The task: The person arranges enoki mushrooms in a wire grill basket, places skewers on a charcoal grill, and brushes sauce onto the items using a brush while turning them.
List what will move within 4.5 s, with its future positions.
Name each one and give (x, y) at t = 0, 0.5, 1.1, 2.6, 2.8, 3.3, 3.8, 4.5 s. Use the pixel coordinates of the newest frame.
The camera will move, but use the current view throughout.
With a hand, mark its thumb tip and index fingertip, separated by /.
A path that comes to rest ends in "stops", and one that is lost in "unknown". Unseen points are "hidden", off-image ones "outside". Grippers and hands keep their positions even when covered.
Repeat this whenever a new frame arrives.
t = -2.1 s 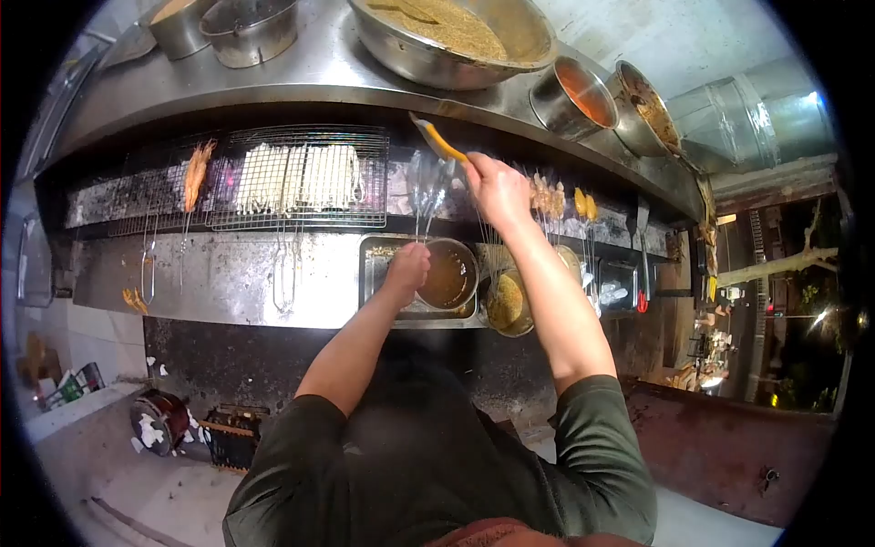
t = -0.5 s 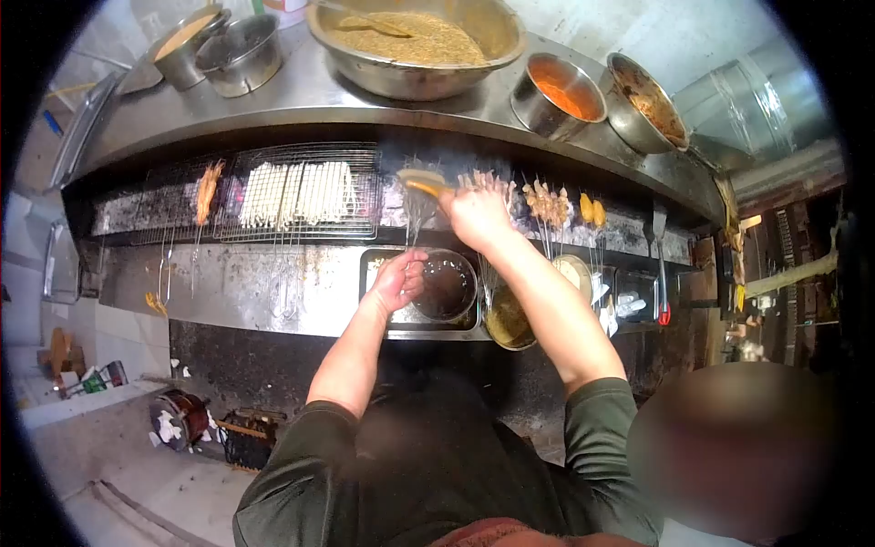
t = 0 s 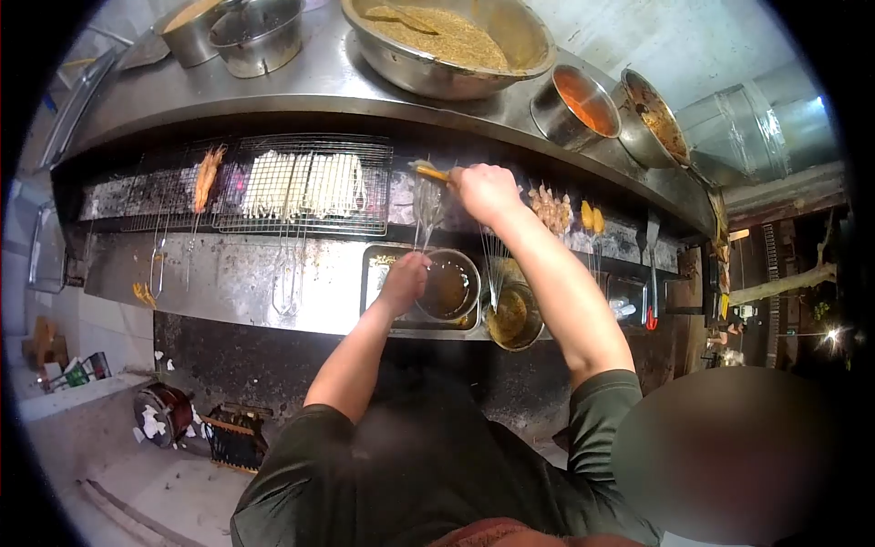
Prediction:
yellow-handled basting brush: (433, 172) (436, 189) (440, 171) (435, 171) (440, 155) (439, 181) (504, 186) (517, 212)
bunch of grey shrimp skewers: (428, 205) (430, 202) (422, 195) (424, 196) (427, 193) (428, 195) (432, 188) (436, 191)
right hand: (458, 183)/(462, 184) (469, 199)/(478, 197) (468, 175)/(475, 173) (468, 193)/(470, 190) (477, 173)/(486, 171) (480, 198)/(482, 190) (536, 226)/(541, 216) (548, 246)/(550, 238)

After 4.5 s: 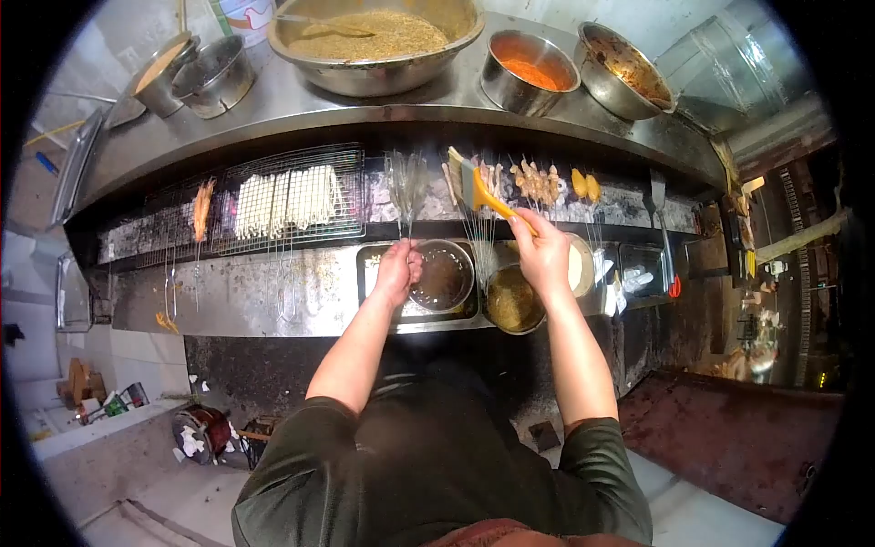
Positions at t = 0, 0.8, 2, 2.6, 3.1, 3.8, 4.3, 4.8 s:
yellow-handled basting brush: (477, 190) (478, 196) (473, 193) (438, 177) (463, 199) (431, 180) (408, 161) (434, 155)
right hand: (515, 220)/(518, 211) (513, 226)/(517, 218) (505, 222)/(510, 214) (470, 213)/(475, 203) (495, 242)/(501, 230) (468, 211)/(471, 203) (428, 177)/(430, 172) (460, 182)/(464, 176)

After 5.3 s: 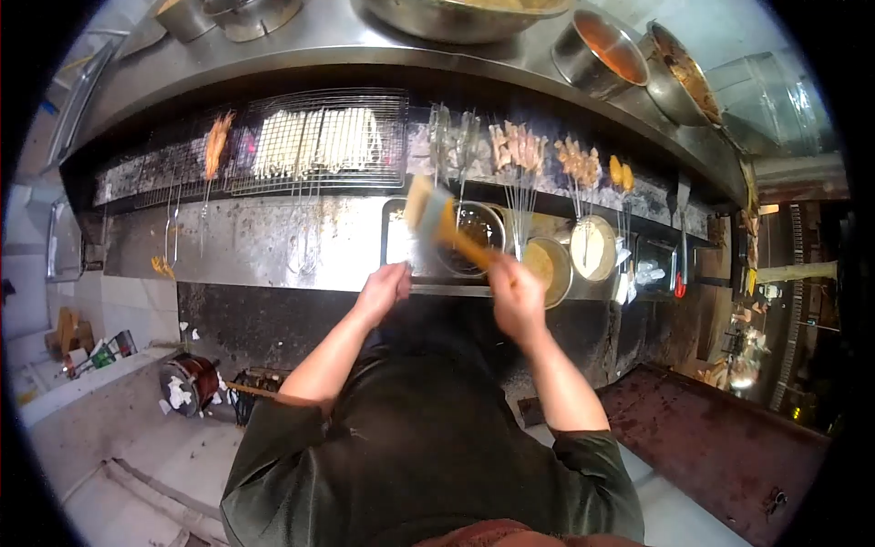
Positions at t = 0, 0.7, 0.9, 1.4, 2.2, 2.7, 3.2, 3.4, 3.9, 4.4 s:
yellow-handled basting brush: (443, 224) (416, 260) stops
bunch of pale pink meat skewers: (518, 149) (518, 149) (518, 149) (540, 144) (530, 151) stops
left hand: (401, 263)/(409, 279) (351, 315)/(352, 324) (353, 309)/(354, 317) (340, 314)/(344, 321) (393, 324)/(392, 333) (498, 245)/(492, 253) (511, 228)/(510, 232) (510, 229)/(511, 228) (511, 226)/(518, 228) (514, 229)/(519, 233)
right hand: (491, 268)/(488, 254) (494, 261)/(530, 239) (511, 232)/(545, 214) (532, 227)/(529, 233) (525, 219)/(502, 220) (524, 220)/(502, 220) (522, 219)/(507, 217) (523, 220)/(507, 219) (529, 216)/(512, 212) (528, 215)/(517, 212)

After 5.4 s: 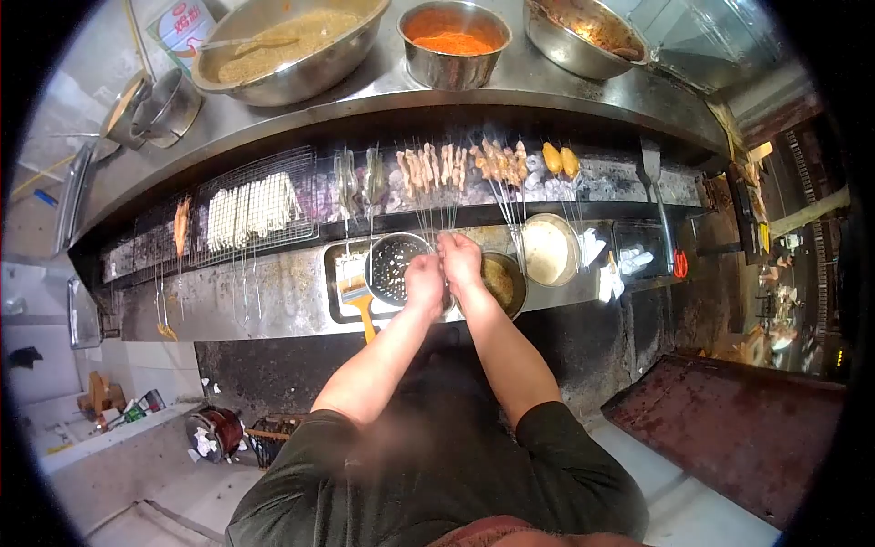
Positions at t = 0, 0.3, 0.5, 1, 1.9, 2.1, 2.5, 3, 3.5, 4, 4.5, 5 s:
left hand: (433, 255)/(438, 257) (430, 253)/(435, 260) (434, 253)/(438, 258) (435, 252)/(442, 256) (434, 249)/(438, 252) (435, 250)/(438, 254) (434, 250)/(437, 254) (435, 247)/(437, 248) (432, 246)/(438, 247) (432, 247)/(441, 248) (428, 247)/(429, 252) (414, 248)/(416, 252)

